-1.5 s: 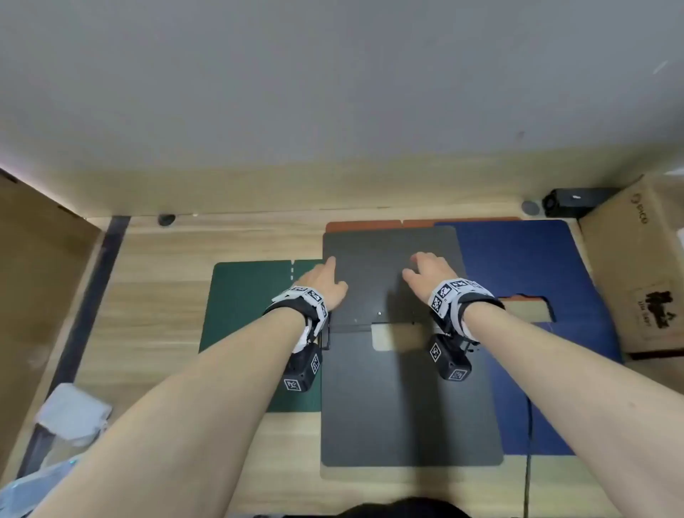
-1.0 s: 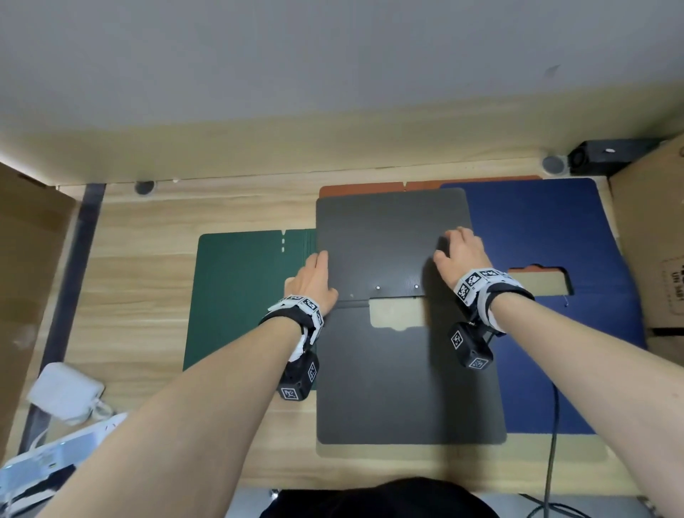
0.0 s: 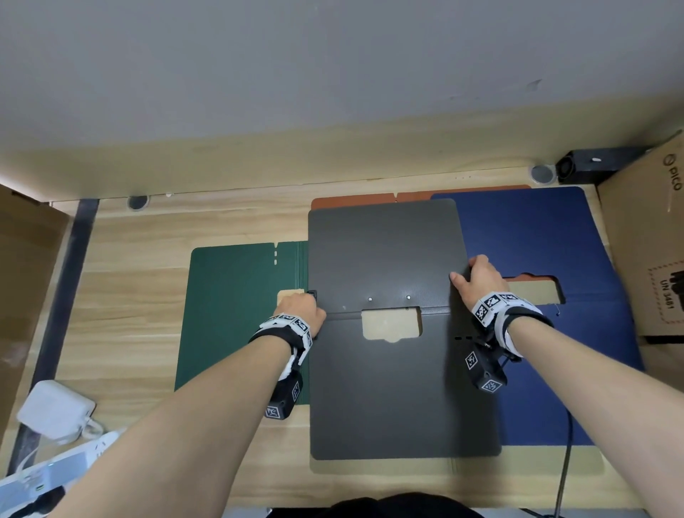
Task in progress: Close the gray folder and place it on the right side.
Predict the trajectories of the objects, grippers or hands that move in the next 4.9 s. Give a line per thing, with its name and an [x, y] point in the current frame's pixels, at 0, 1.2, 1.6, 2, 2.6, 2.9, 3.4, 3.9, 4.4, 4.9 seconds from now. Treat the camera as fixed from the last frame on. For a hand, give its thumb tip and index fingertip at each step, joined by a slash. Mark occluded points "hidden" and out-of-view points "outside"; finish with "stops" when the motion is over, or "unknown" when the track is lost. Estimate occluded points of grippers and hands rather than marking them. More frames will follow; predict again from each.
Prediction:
gray folder: [395, 317] [403, 321] [343, 336] [261, 261] [326, 295] [328, 311] [327, 319] [324, 310] [295, 321] [344, 339]
left hand: [314, 308]/[306, 317] [341, 295]/[329, 315] [294, 272]/[300, 273] [254, 165]/[249, 175] [327, 334]/[352, 317] [328, 373]/[351, 346] [309, 358]/[322, 343] [237, 348]/[208, 341] [204, 326]/[187, 337] [323, 285]/[311, 323]
right hand: [454, 274]/[473, 268] [479, 302]/[488, 291] [427, 276]/[438, 248] [387, 131]/[370, 16] [413, 334]/[404, 306] [412, 379]/[401, 338] [376, 352]/[377, 329] [357, 355]/[356, 311] [358, 328]/[364, 301] [413, 292]/[417, 279]

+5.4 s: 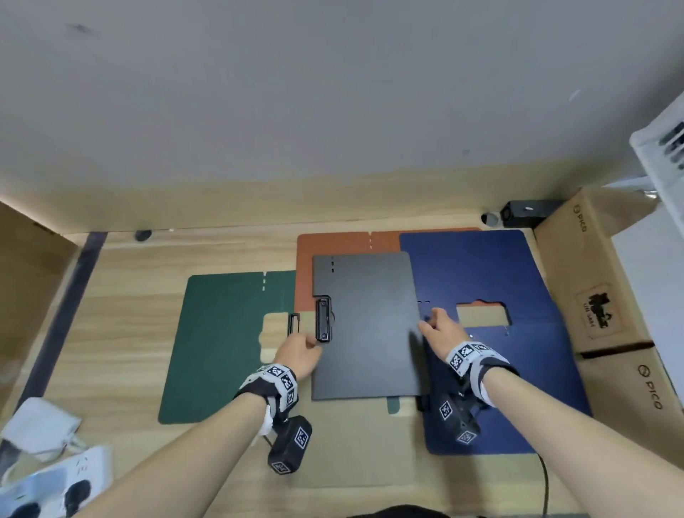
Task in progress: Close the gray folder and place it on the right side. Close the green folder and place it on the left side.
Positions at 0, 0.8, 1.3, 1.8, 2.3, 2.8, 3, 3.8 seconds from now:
gray folder: [368, 324] [425, 326] [436, 331] [450, 327] stops
left hand: [316, 349]/[318, 344] [389, 345]/[381, 349] [400, 352]/[399, 358] [300, 331]/[296, 342] [292, 329]/[282, 338] [299, 327]/[283, 336] [297, 327]/[284, 335] [214, 335]/[213, 338]
right hand: [421, 323]/[431, 315] [473, 328]/[488, 329] [487, 333]/[505, 318] [389, 327]/[400, 300] [327, 334]/[335, 309] [319, 337]/[334, 308] [315, 346]/[335, 309] [288, 363]/[304, 320]

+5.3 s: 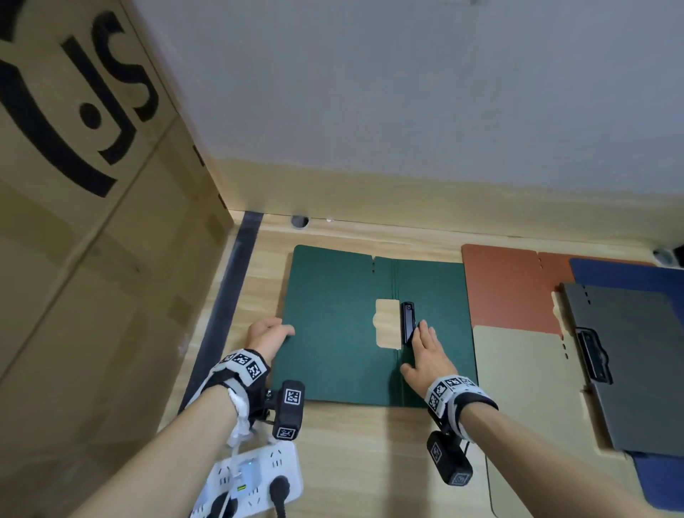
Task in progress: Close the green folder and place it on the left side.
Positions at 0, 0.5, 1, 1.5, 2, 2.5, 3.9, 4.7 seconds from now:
green folder: [376, 329] [350, 307] [423, 305] [405, 311] [426, 316] [575, 333] [631, 370] [511, 329]
left hand: [297, 332]/[287, 323] [276, 298]/[278, 264] [403, 293]/[409, 287] [366, 339]/[349, 326] [384, 326]/[364, 316] [544, 367]/[523, 350] [604, 381]/[586, 383] [482, 345]/[467, 344]
right hand: [408, 364]/[420, 325] [362, 328]/[370, 303] [478, 305]/[463, 317] [455, 340]/[457, 339] [471, 343]/[484, 353] [645, 365]/[650, 360] outside [565, 358]/[586, 358]

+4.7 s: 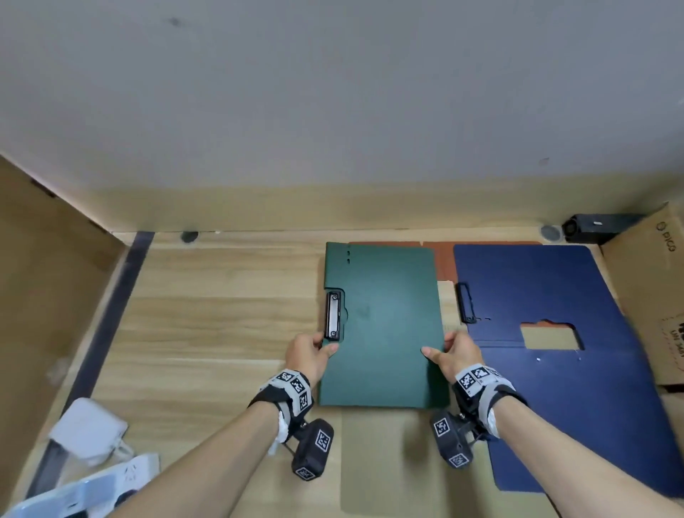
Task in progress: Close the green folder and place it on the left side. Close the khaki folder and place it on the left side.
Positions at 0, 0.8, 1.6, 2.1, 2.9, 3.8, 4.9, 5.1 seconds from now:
green folder: [385, 324] [288, 304] [281, 299] [273, 299] stops
khaki folder: [411, 459] [411, 459] [411, 459] [411, 459] [429, 406] [430, 409] [416, 416] [417, 415]
left hand: [338, 345]/[329, 345] [232, 319]/[229, 320] [225, 319]/[229, 313] [324, 339]/[326, 319] [494, 406]/[471, 416] [489, 407]/[477, 419] [339, 397]/[324, 383] [347, 393]/[343, 398]
right hand: [422, 350]/[443, 348] [308, 322]/[326, 320] [317, 327]/[331, 312] [430, 360]/[429, 352] [526, 362]/[527, 347] [510, 364]/[529, 348] [488, 410]/[491, 403] [490, 414]/[490, 404]

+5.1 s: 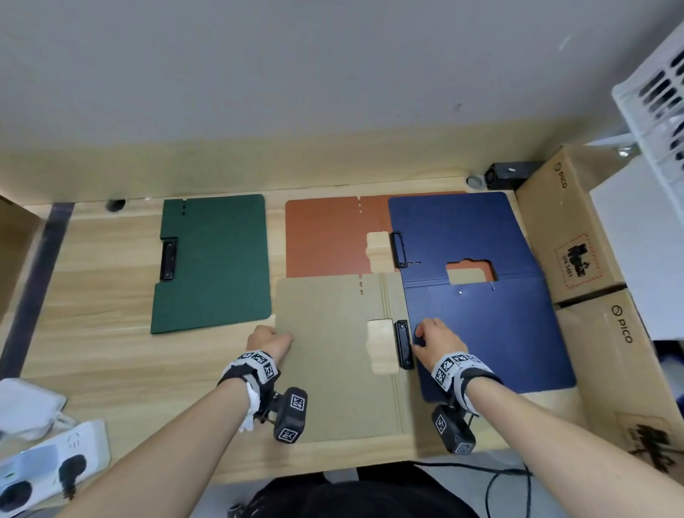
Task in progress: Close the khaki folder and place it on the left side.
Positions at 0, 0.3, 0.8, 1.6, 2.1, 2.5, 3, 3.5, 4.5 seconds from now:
khaki folder: [358, 352] [359, 351] [345, 342] [262, 344] [303, 350] [334, 344] [335, 342] [300, 320] [213, 261]
left hand: [290, 339]/[288, 345] [295, 329]/[293, 334] [265, 307]/[261, 319] [172, 303]/[161, 318] [312, 274]/[292, 309] [305, 313]/[305, 326] [291, 334]/[284, 332] [251, 308]/[248, 296] [159, 253]/[163, 241]
right hand: [419, 342]/[419, 334] [422, 342]/[416, 337] [420, 345]/[412, 343] [331, 318]/[327, 299] [356, 292]/[350, 301] [381, 309]/[380, 310] [378, 316]/[382, 310] [335, 303]/[351, 299] [247, 247]/[271, 235]

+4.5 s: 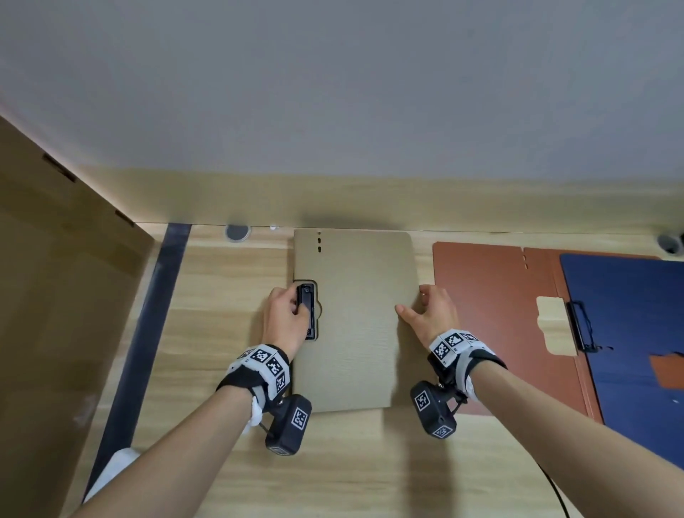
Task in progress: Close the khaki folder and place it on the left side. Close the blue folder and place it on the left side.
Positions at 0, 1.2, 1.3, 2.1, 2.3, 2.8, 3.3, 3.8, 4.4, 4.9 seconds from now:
blue folder: [633, 347] [633, 347] [633, 347] [640, 395] [647, 394] [658, 394] [671, 397] [642, 362] [554, 367] [624, 342]
left hand: [300, 304]/[300, 288] [469, 324]/[465, 295] [506, 329]/[503, 303] [599, 316]/[571, 330] [588, 320]/[568, 325] [609, 351]/[591, 370] [625, 384]/[627, 389] [579, 410]/[608, 380] [502, 433]/[547, 403] [606, 382]/[610, 357]
right hand: [398, 304]/[421, 289] [592, 355]/[593, 343] [629, 360]/[628, 347] outside outside outside [658, 387]/[674, 389] [673, 403]/outside [643, 422]/[604, 364] outside

